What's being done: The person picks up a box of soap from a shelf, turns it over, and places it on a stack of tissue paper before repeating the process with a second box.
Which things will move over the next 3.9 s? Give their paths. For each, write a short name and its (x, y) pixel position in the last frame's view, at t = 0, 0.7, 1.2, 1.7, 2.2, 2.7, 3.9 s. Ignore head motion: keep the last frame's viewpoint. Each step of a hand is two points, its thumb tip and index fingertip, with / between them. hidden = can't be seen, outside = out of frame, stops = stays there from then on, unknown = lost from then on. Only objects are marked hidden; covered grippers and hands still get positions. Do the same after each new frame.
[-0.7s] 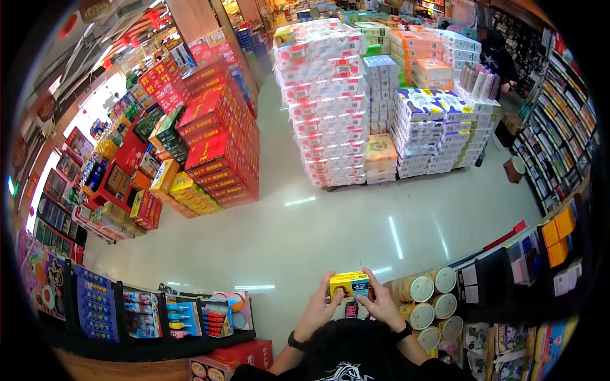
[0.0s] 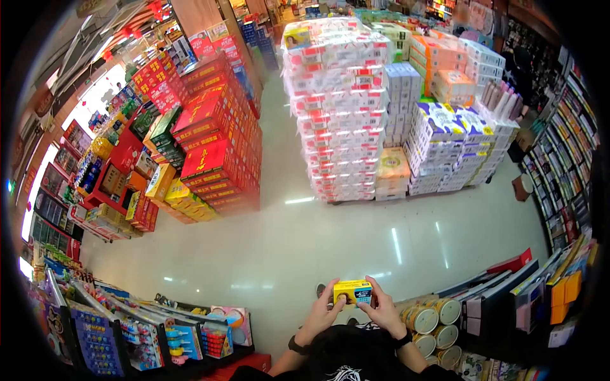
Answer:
yellow soap box: (352, 292) (308, 238) (328, 196) (359, 158) (351, 124) (297, 52) (296, 27)
left hand: (345, 300)/(338, 279) (300, 243)/(296, 227) (321, 200)/(315, 188) (354, 164)/(345, 153) (347, 134)/(338, 125) (292, 61)/(286, 54) (288, 32)/(291, 26)
right hand: (359, 305)/(368, 277) (315, 250)/(324, 225) (335, 207)/(340, 186) (367, 163)/(371, 148) (360, 124)/(359, 118) (306, 54)/(308, 44) (301, 26)/(302, 21)

